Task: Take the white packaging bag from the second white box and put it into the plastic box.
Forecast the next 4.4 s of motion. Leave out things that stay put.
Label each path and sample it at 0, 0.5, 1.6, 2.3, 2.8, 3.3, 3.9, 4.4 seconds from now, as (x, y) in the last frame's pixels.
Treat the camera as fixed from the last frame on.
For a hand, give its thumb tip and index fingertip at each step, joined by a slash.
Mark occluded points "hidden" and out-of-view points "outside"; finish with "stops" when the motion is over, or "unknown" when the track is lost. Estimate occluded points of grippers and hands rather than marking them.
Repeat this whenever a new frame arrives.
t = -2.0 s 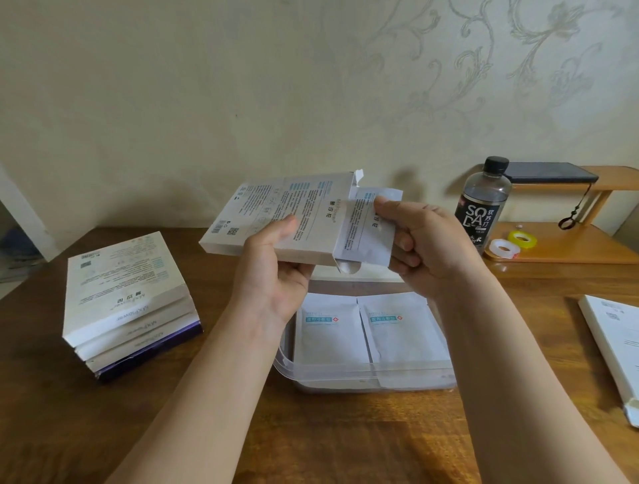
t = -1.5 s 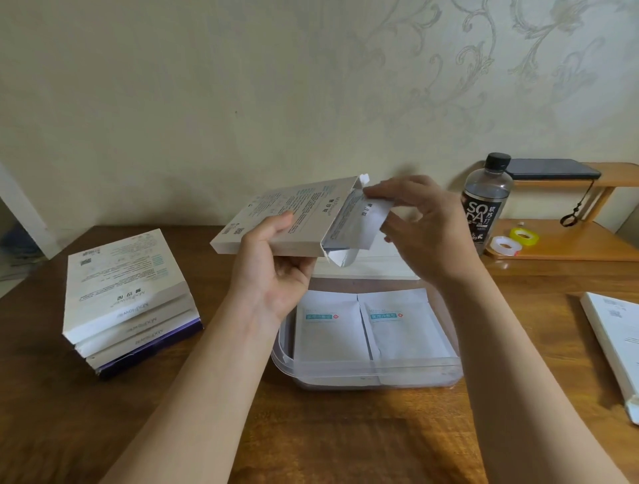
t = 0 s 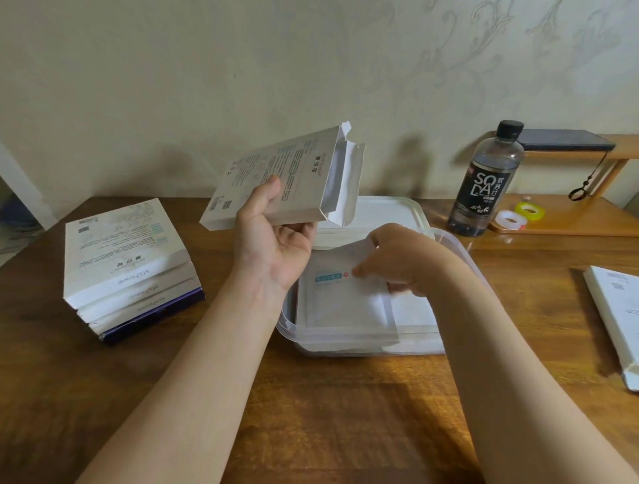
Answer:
white cardboard box: (280, 180) (280, 183) (281, 182) (307, 179) (306, 201) (267, 208) (261, 190) (283, 206)
white sachet with teal label: (344, 292) (343, 300) (331, 301) (337, 305) stops
white sachet with teal label: hidden hidden hidden hidden (419, 185) (424, 145) (461, 207) (411, 291)
left hand: (286, 180)/(293, 174) (288, 181)/(287, 174) (291, 181)/(284, 174) (323, 178)/(319, 163) (324, 202)/(314, 190) (280, 204)/(272, 201) (284, 188)/(271, 185) (304, 206)/(289, 198)
right hand: (357, 274)/(360, 261) (377, 300)/(377, 288) (331, 330)/(306, 271) (409, 182)/(401, 190) (422, 162)/(405, 177) (455, 101)/(395, 118) (488, 180)/(471, 146) (418, 242)/(412, 246)

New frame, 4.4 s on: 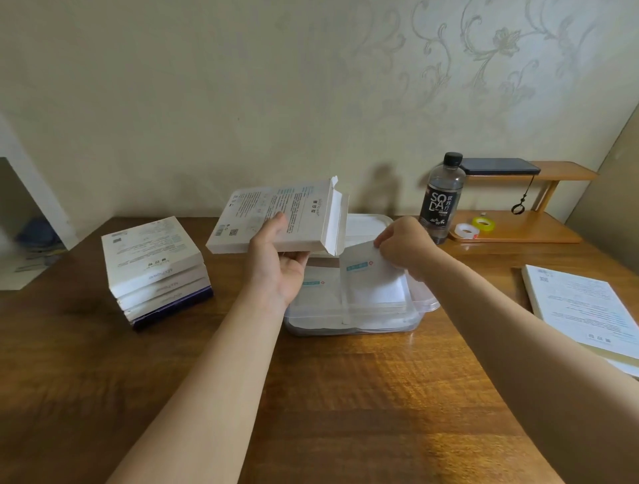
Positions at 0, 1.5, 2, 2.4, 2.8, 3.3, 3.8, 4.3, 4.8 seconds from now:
white cardboard box: (277, 218) (279, 217) (279, 217) (283, 215) (294, 197) (269, 211) (249, 214) (235, 215) (249, 215)
white sachet with teal label: (373, 279) (372, 297) (371, 297) (380, 300) stops
white sachet with teal label: hidden hidden hidden hidden hidden (350, 238) (377, 226) (359, 254) (320, 288)
left hand: (292, 217)/(281, 212) (292, 217)/(284, 211) (295, 217)/(287, 210) (299, 216)/(293, 208) (320, 219)/(306, 197) (294, 220)/(281, 204) (272, 218)/(255, 207) (258, 219)/(234, 209) (273, 222)/(252, 208)
right hand: (383, 246)/(379, 249) (358, 323)/(349, 274) (364, 325)/(353, 270) (372, 226)/(369, 233) (349, 240)/(333, 232) (364, 238)/(359, 231) (392, 191)/(378, 189) (369, 226)/(356, 221) (338, 266)/(326, 258)

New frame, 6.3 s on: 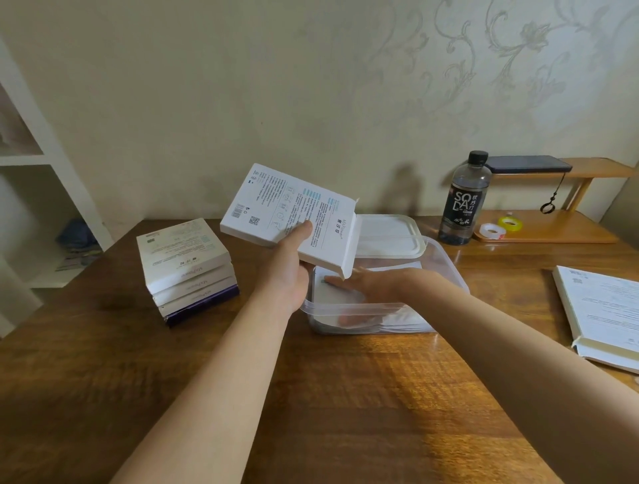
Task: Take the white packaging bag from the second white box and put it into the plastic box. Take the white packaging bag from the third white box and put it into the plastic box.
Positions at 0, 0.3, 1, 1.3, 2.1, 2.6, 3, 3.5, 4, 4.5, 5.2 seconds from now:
white cardboard box: (291, 216) (310, 208) (576, 245) (574, 285) (570, 296) (595, 304) stops
white cardboard box: (183, 253) (183, 253) (183, 253) (183, 253) (183, 253) (183, 253) (183, 253) (196, 251) (210, 227) (323, 193) (335, 197)
left hand: (316, 226)/(302, 208) (334, 213)/(325, 198) (603, 253)/(597, 252) (602, 298)/(613, 303) (592, 301)/(596, 310) (483, 206)/(491, 206) (209, 211)/(218, 207) (143, 261)/(148, 250) (167, 254)/(169, 244) (327, 205)/(330, 190) (353, 216)/(350, 189)
right hand: (322, 276)/(329, 264) (380, 262)/(364, 248) outside outside outside (532, 212)/(526, 228) (271, 210)/(269, 221) (209, 240)/(214, 252) (236, 226)/(226, 229) (373, 205)/(365, 191) (363, 215)/(374, 201)

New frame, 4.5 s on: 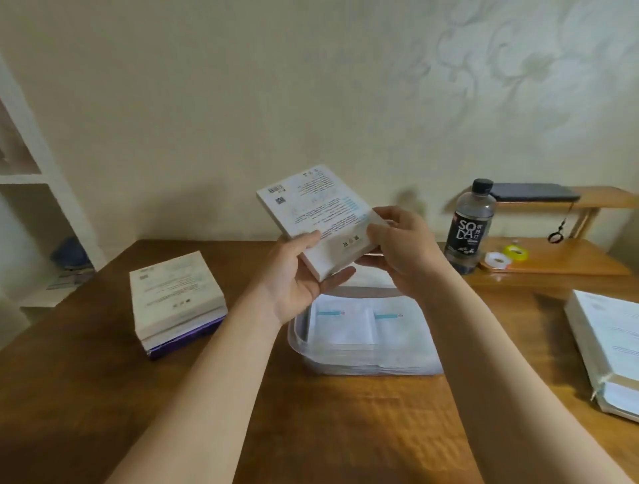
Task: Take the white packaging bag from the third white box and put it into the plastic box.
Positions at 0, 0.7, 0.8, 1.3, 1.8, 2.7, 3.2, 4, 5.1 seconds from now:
white cardboard box: (321, 219) (334, 222) (332, 221) (333, 215) (311, 214) (300, 220) (321, 222) (328, 236) (332, 239)
left hand: (324, 236)/(327, 219) (351, 246)/(349, 217) (350, 247)/(344, 216) (351, 246)/(343, 212) (331, 233)/(327, 206) (321, 232)/(319, 212) (333, 235)/(327, 212) (329, 229)/(340, 224) (330, 233)/(333, 230)
right hand: (373, 235)/(365, 220) (363, 245)/(374, 229) (360, 245)/(387, 233) (365, 251)/(367, 262) (366, 236)/(359, 244) (370, 230)/(365, 237) (377, 231)/(373, 209) (377, 249)/(370, 223) (394, 223)/(383, 221)

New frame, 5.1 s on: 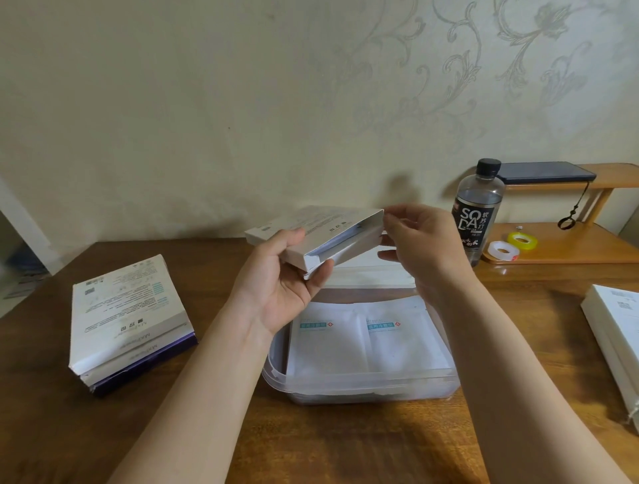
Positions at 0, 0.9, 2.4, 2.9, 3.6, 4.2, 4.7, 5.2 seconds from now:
white cardboard box: (316, 234) (267, 205) (301, 208) (281, 216) (254, 223) (248, 229) (272, 229) (274, 229)
white sachet with teal label: hidden hidden (382, 217) (363, 221) (352, 215) (381, 224) (400, 310) (398, 332)
left hand: (310, 232)/(315, 226) (305, 232)/(288, 197) (326, 223)/(326, 197) (311, 220)/(306, 211) (278, 222)/(273, 214) (277, 227)/(273, 220) (300, 230)/(295, 221) (302, 230)/(298, 222)
right hand: (387, 216)/(375, 214) (324, 255)/(328, 263) (348, 216)/(368, 224) (365, 210)/(367, 216) (396, 235)/(357, 181) (408, 207)/(408, 207) (394, 281)/(390, 274) (408, 294)/(398, 274)

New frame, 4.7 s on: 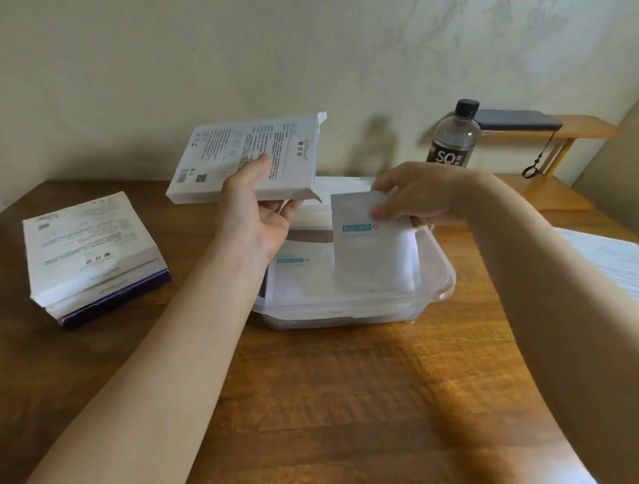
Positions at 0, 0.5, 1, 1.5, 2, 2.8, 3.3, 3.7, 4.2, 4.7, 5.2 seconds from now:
white cardboard box: (248, 159) (249, 159) (252, 159) (252, 160) (253, 160) (248, 156) (245, 154) (246, 154) (251, 158) (257, 150) (263, 139)
white sachet with teal label: (374, 245) (371, 266) (370, 273) (366, 280) (364, 279) (378, 298) stops
left hand: (278, 160)/(272, 152) (280, 161)/(275, 154) (281, 161)/(275, 154) (281, 160)/(276, 155) (282, 161)/(275, 154) (277, 157)/(272, 152) (272, 154)/(266, 149) (273, 154)/(266, 150) (277, 159)/(273, 153) (280, 150)/(277, 139) (286, 150)/(281, 128)
right hand: (371, 217)/(367, 211) (383, 230)/(374, 212) (356, 293)/(343, 252) (368, 300)/(333, 248) (374, 289)/(335, 247) (315, 309)/(283, 246) (297, 303)/(271, 243) (289, 301)/(259, 250) (348, 309)/(322, 245) (341, 184)/(340, 179) (331, 159)/(326, 165)

